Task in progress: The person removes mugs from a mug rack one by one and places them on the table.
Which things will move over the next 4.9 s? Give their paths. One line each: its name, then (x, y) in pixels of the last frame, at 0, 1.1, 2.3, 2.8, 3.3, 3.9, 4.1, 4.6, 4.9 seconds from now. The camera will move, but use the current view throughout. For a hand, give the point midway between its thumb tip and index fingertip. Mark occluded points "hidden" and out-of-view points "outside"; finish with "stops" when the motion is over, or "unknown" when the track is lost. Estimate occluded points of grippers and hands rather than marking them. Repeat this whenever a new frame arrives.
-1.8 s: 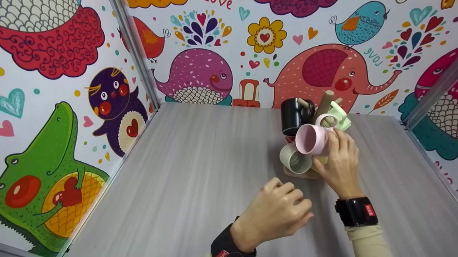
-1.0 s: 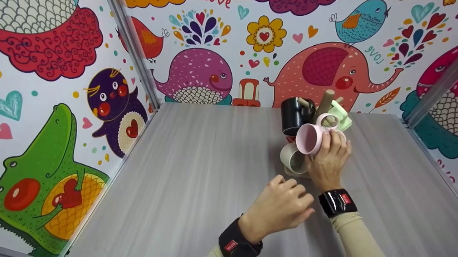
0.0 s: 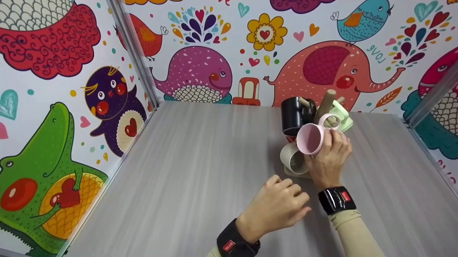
pink mug: (313, 138) (320, 140) (321, 152) (317, 155) (311, 158) (295, 165) (288, 169) (274, 180) (272, 184)
left hand: (304, 207) (293, 195) (268, 174) (258, 166) (252, 161) (246, 156) (244, 156) (247, 162) (250, 164)
right hand: (315, 141) (320, 144) (323, 154) (318, 159) (311, 163) (295, 172) (288, 174) (275, 183) (273, 188)

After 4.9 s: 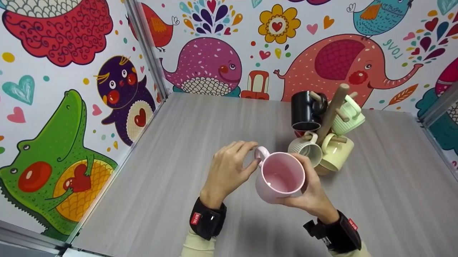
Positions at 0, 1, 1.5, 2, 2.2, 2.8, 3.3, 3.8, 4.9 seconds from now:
pink mug: (280, 177) (280, 184) (282, 188) (285, 191) (284, 192) (280, 179) (270, 163) (260, 152) (228, 138)
left hand: (258, 156) (260, 166) (261, 177) (262, 184) (260, 185) (255, 179) (248, 169) (241, 162) (217, 153)
right hand: (280, 180) (282, 185) (286, 189) (286, 191) (286, 192) (300, 163) (318, 151) (339, 139) (362, 122)

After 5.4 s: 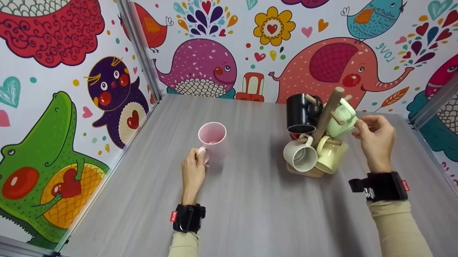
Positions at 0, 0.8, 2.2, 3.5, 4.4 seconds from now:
pink mug: (213, 141) (205, 140) (188, 141) stops
left hand: (204, 156) (198, 155) (183, 157) (183, 159) (178, 155)
right hand: (360, 122) (358, 120) (349, 117) (345, 114) (345, 117)

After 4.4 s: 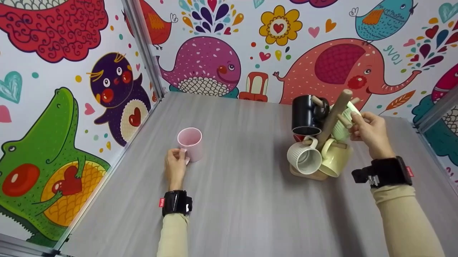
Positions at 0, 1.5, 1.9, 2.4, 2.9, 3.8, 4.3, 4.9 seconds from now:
light green ribbed mug: (345, 121) (347, 111) (351, 108) (362, 109) (370, 110) (383, 112) (389, 113) (386, 118)
left hand: (180, 154) (211, 151) (215, 155) (226, 159) (234, 162) (244, 171) (245, 169) (250, 169)
right hand: (352, 120) (357, 114) (360, 113) (371, 114) (381, 120) (399, 132) (404, 136) (405, 147)

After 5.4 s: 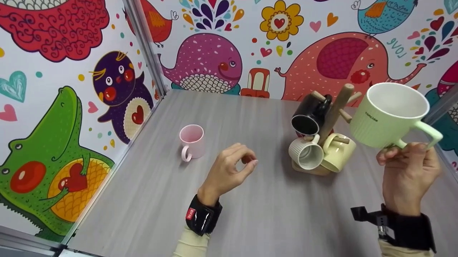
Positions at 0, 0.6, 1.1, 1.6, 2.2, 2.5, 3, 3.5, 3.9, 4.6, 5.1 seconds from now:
light green ribbed mug: (389, 116) (349, 132) (330, 137) (321, 140) (311, 146) (304, 153) (299, 159) (295, 161) (293, 161) (290, 161) (278, 155)
left hand: (255, 165) (263, 162) (270, 161) (277, 159) (287, 155) (288, 156) (291, 161) (291, 163) (290, 164) (286, 163) (274, 156)
right hand: (411, 148) (379, 163) (360, 166) (353, 168) (343, 174) (336, 179) (329, 184) (325, 184) (324, 183) (319, 181) (318, 170)

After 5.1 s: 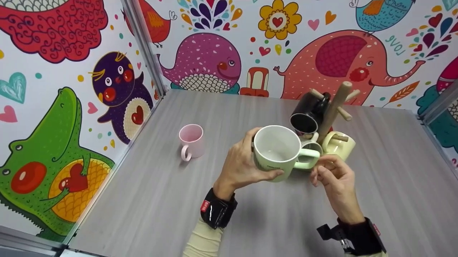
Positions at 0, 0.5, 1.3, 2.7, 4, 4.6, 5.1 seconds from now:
light green ribbed mug: (277, 153) (272, 151) (250, 145) (228, 147) (222, 150) stops
left hand: (273, 154) (267, 153) (247, 147) (225, 150) (220, 153) stops
right hand: (316, 167) (322, 161) (334, 140) (326, 126) (322, 120) stops

